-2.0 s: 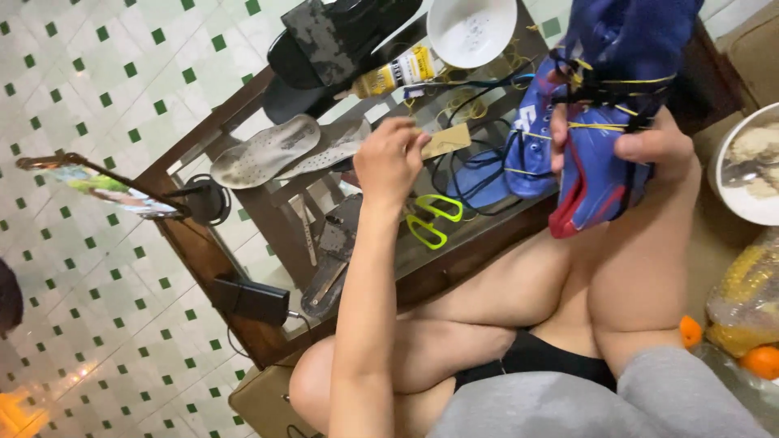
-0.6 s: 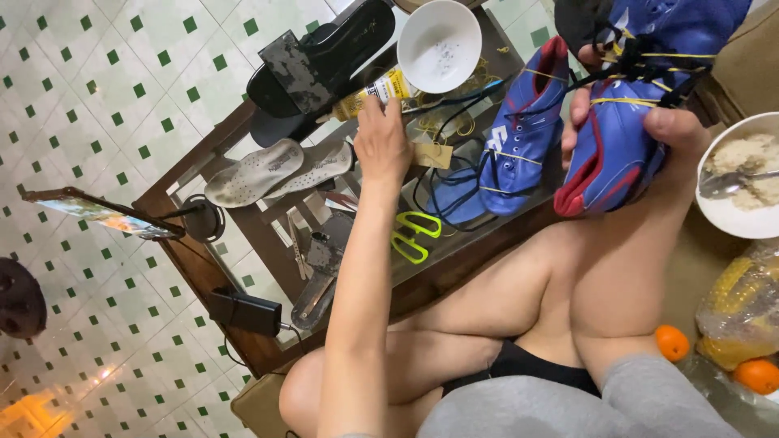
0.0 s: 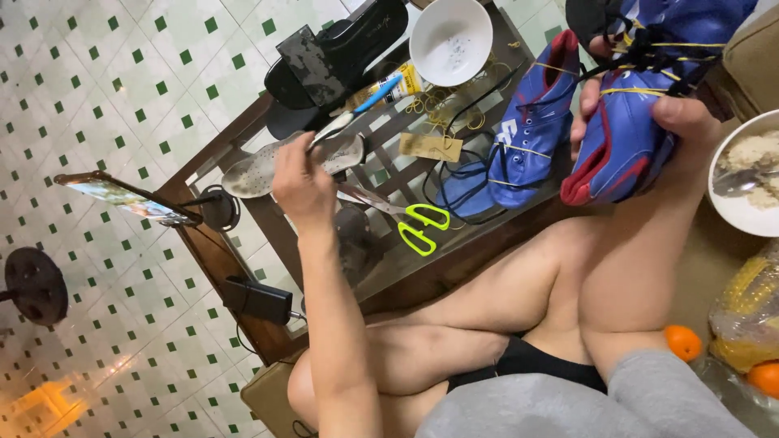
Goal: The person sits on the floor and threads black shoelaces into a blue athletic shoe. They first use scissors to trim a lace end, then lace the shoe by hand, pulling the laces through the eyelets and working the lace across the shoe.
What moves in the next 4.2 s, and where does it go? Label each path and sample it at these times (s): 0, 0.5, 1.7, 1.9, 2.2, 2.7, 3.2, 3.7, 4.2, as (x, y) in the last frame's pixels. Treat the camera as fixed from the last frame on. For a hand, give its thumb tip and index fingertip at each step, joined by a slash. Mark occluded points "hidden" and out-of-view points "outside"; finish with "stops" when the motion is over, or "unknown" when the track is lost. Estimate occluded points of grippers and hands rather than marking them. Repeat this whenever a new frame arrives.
blue athletic shoe with red lining: (645, 88) (496, 130) (355, 210) (361, 212) (344, 212) (325, 222) (306, 235) (297, 241) (330, 237)
blue toothbrush: (359, 109) (351, 147) (310, 160) stops
yellow rubber band: hidden hidden hidden hidden (351, 254) (345, 280) (391, 265) (410, 273) hidden
left hand: (317, 153)/(313, 135) (318, 179)/(299, 165) (390, 248)/(337, 214) (390, 250)/(338, 215) (376, 249)/(334, 213) (328, 237)/(321, 227) (303, 240)/(307, 240) (297, 251)/(290, 239) (323, 245)/(313, 223)
right hand: (657, 109)/(601, 46) (507, 154)/(445, 147) (369, 224)/(371, 225) (369, 230)/(378, 228) (384, 251)/(396, 257) (376, 292)/(387, 304) (434, 262)/(427, 257) (471, 296)/(472, 288) (419, 267)/(397, 274)

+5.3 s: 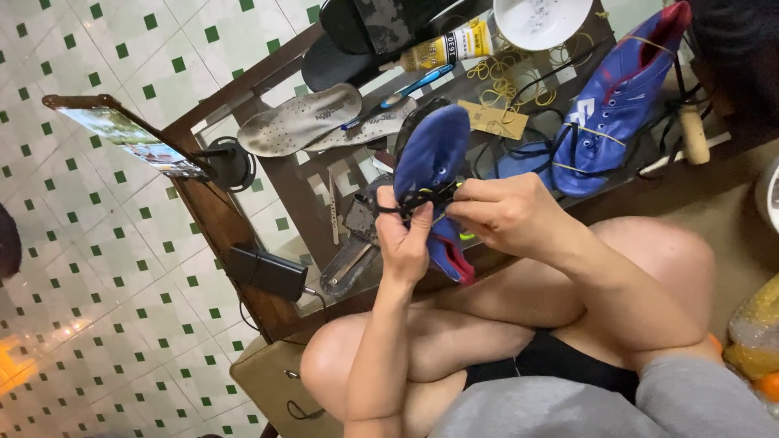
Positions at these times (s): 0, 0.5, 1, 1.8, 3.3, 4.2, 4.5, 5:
blue athletic shoe with red lining: (432, 189) (426, 189) (397, 197) (480, 118) (515, 138) (494, 151) (484, 152) (469, 140)
yellow rubber band: hidden hidden hidden hidden (472, 207) (450, 226) (440, 231) (457, 259)
left hand: (428, 203)/(424, 197) (412, 188)/(413, 183) (374, 178)/(404, 186) (471, 231)/(443, 201) (487, 212)/(467, 184) (426, 224)/(428, 234) (405, 219)/(410, 220) (414, 219)/(417, 202)
right hand: (451, 209)/(453, 213) (449, 222)/(450, 206) (452, 250)/(447, 247) (482, 147)/(483, 162) (537, 119)/(502, 148) (512, 136)/(471, 147) (500, 140)/(462, 148) (494, 152)/(490, 186)

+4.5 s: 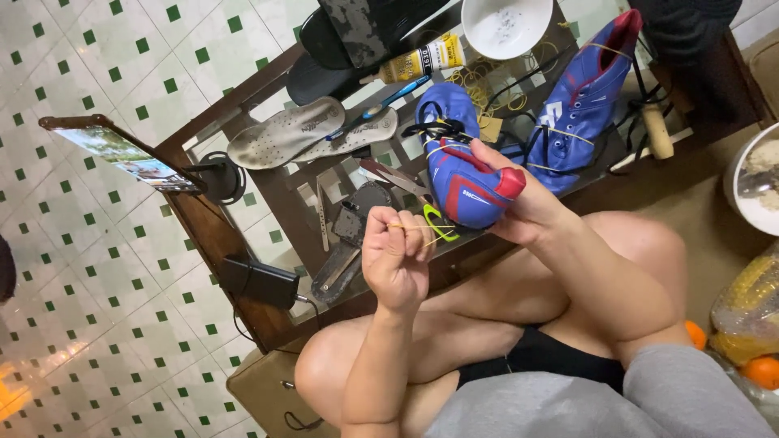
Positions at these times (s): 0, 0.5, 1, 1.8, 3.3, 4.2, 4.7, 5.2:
blue athletic shoe with red lining: (463, 156) (447, 145) (411, 181) (429, 186) (420, 204) (435, 208) (475, 174) (482, 162)
yellow rubber band: (424, 234) (441, 260) hidden hidden hidden hidden hidden hidden
left hand: (389, 223)/(395, 224) (398, 223)/(401, 207) (450, 231)/(403, 182) (456, 241)/(414, 185) (429, 256)/(414, 213) (413, 242)/(409, 198) (274, 173)/(237, 182) (209, 171)/(151, 186)
right hand: (476, 144)/(442, 154) (471, 156)/(469, 188) (447, 184)/(461, 214) (447, 211)/(452, 212) (460, 239)/(457, 245) (464, 267)/(458, 273) (471, 155)/(474, 151) (485, 143)/(490, 143)

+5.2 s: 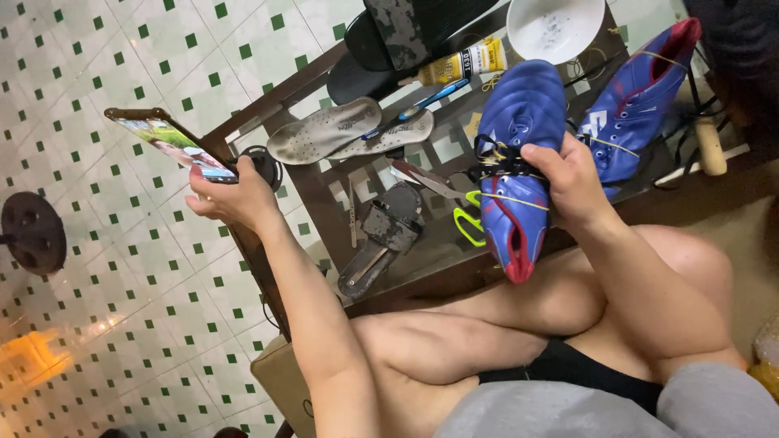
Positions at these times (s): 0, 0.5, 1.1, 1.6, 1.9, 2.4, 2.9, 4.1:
blue athletic shoe with red lining: (517, 168) (528, 162) (470, 200) (475, 200) (468, 204) (478, 207) (485, 210) (474, 232)
left hand: (245, 161)/(191, 172) (251, 184)/(200, 190) (478, 218)/(428, 166) (473, 201)/(461, 182) (454, 195)/(452, 193) (475, 204)/(453, 171) (473, 201)/(449, 159) (492, 235)/(454, 169)
right hand: (523, 149)/(528, 150) (535, 143)/(535, 145) (480, 185)/(473, 162) (507, 171)/(484, 148) (503, 178)/(484, 148) (496, 199)/(497, 201) (497, 203)/(514, 208) (505, 215)/(521, 227)

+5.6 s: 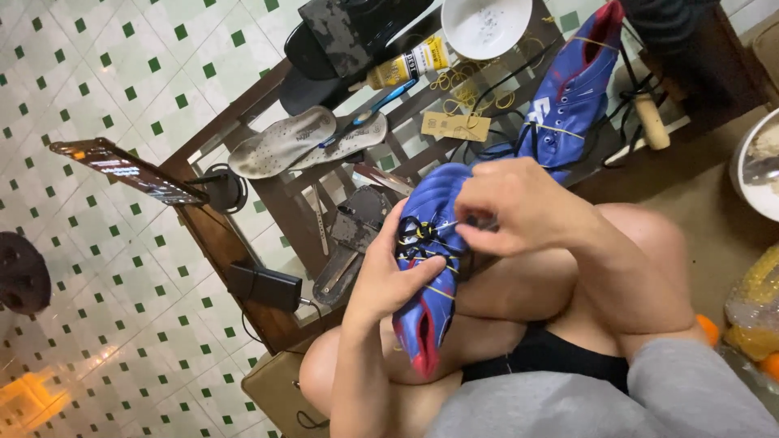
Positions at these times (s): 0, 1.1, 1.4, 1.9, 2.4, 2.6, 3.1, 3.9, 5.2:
blue athletic shoe with red lining: (431, 262) (443, 203) (456, 211) (447, 213) (456, 206) (457, 206) (456, 210) (462, 219) (471, 218)
left hand: (451, 265)/(419, 200) (393, 212)/(410, 223) (335, 209)/(343, 210) (418, 210)/(408, 202) (411, 232)/(411, 246) (422, 230)/(415, 217) (408, 212)/(406, 215) (389, 230)/(392, 240) (389, 213)/(392, 216)
right hand: (460, 227)/(477, 220) (433, 186)/(422, 152) (441, 187)/(426, 160) (434, 188)/(419, 160) (447, 170)/(427, 148) (446, 166)/(427, 145) (447, 166)/(430, 152) (446, 174)/(429, 161) (442, 164)/(433, 173)

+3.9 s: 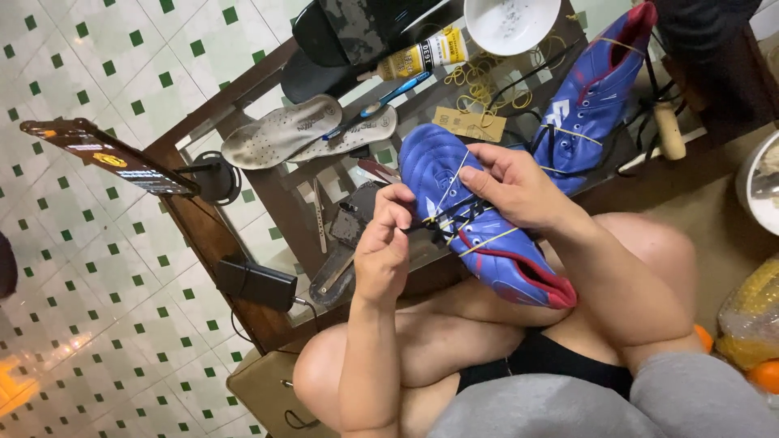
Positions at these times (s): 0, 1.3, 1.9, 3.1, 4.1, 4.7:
blue athletic shoe with red lining: (477, 219) (485, 219) (473, 194) (456, 248) (456, 257) (455, 264)
yellow rubber band: hidden (540, 306) hidden (443, 338) (426, 343) (414, 335)
left hand: (404, 228)/(405, 238) (403, 210)/(404, 212) (447, 244)/(447, 239) (466, 255)/(466, 234) (466, 270)/(477, 238) (462, 259)/(486, 242)
right hand: (464, 173)/(445, 157) (459, 161)/(448, 170) (475, 147)/(460, 136) (500, 164)/(491, 154) (458, 218)/(461, 212) (487, 195)/(498, 203)

